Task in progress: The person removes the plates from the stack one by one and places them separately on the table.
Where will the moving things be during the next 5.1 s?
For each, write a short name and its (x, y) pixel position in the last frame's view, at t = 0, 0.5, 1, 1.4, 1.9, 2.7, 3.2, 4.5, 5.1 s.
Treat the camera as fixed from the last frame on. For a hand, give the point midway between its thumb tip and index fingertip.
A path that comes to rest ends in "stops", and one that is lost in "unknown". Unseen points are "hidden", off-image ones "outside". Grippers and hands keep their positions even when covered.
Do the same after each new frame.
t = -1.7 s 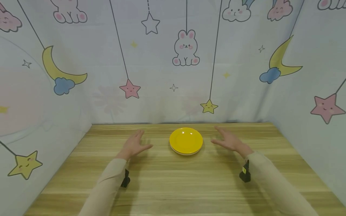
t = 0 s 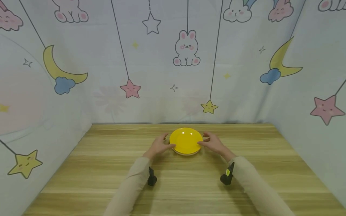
yellow plate: (186, 140) (186, 140) (186, 140) (186, 140) (187, 140) (191, 139) (193, 140) (207, 133) (214, 132)
right hand: (197, 136) (194, 138) (193, 138) (194, 137) (195, 136) (200, 134) (201, 133) (216, 128) (223, 128)

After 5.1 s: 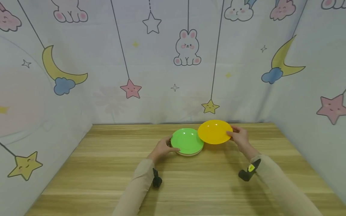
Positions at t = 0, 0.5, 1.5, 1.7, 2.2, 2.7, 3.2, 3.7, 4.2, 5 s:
yellow plate: (215, 132) (222, 133) (223, 138) stops
right hand: (224, 128) (231, 130) (231, 137) (232, 138) (232, 139) (232, 141) (233, 140) (229, 134) (213, 132) (198, 138)

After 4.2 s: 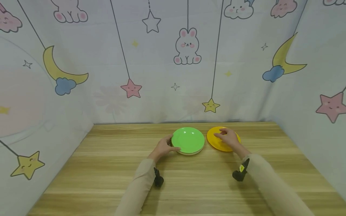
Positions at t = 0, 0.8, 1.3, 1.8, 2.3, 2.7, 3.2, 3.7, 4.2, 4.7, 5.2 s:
green plate: (188, 140) (188, 140) (188, 140) (188, 140) (190, 140) (191, 140) (191, 140) (195, 136) (203, 130) (212, 126) (221, 124)
right hand: (213, 131) (199, 137) (197, 138) (198, 138) (200, 137) (201, 137) (202, 136) (206, 133) (214, 130) (223, 128) (233, 127)

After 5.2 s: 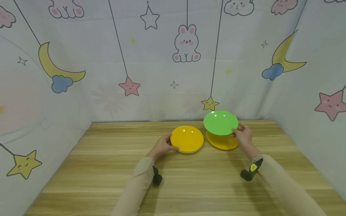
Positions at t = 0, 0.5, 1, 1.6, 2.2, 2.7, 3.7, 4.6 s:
green plate: (221, 122) (231, 123) (243, 124) (252, 127) (257, 132) (259, 135) stops
right hand: (232, 126) (243, 127) (254, 129) (262, 133) (267, 138) (269, 142) (268, 145) (269, 141)

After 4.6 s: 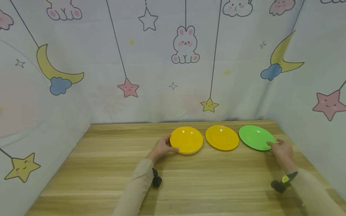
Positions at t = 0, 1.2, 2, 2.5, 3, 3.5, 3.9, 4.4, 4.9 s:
yellow plate: (187, 140) (187, 140) (187, 140) (186, 140) (187, 140) (189, 140) (190, 140) (196, 139) (204, 139)
right hand: (268, 141) (210, 131) (197, 138) (195, 139) (196, 139) (199, 137) (201, 136) (207, 135) (215, 136)

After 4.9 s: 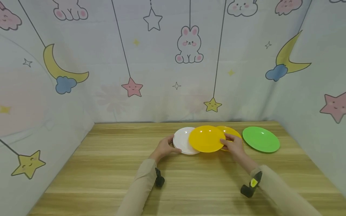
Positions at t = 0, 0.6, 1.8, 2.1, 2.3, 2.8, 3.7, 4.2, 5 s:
yellow plate: (207, 139) (217, 144) (237, 159) (239, 163) (240, 165) (242, 170) (242, 173) stops
right hand: (218, 136) (229, 141) (249, 156) (251, 160) (253, 162) (254, 166) (253, 169) (253, 170) (246, 152)

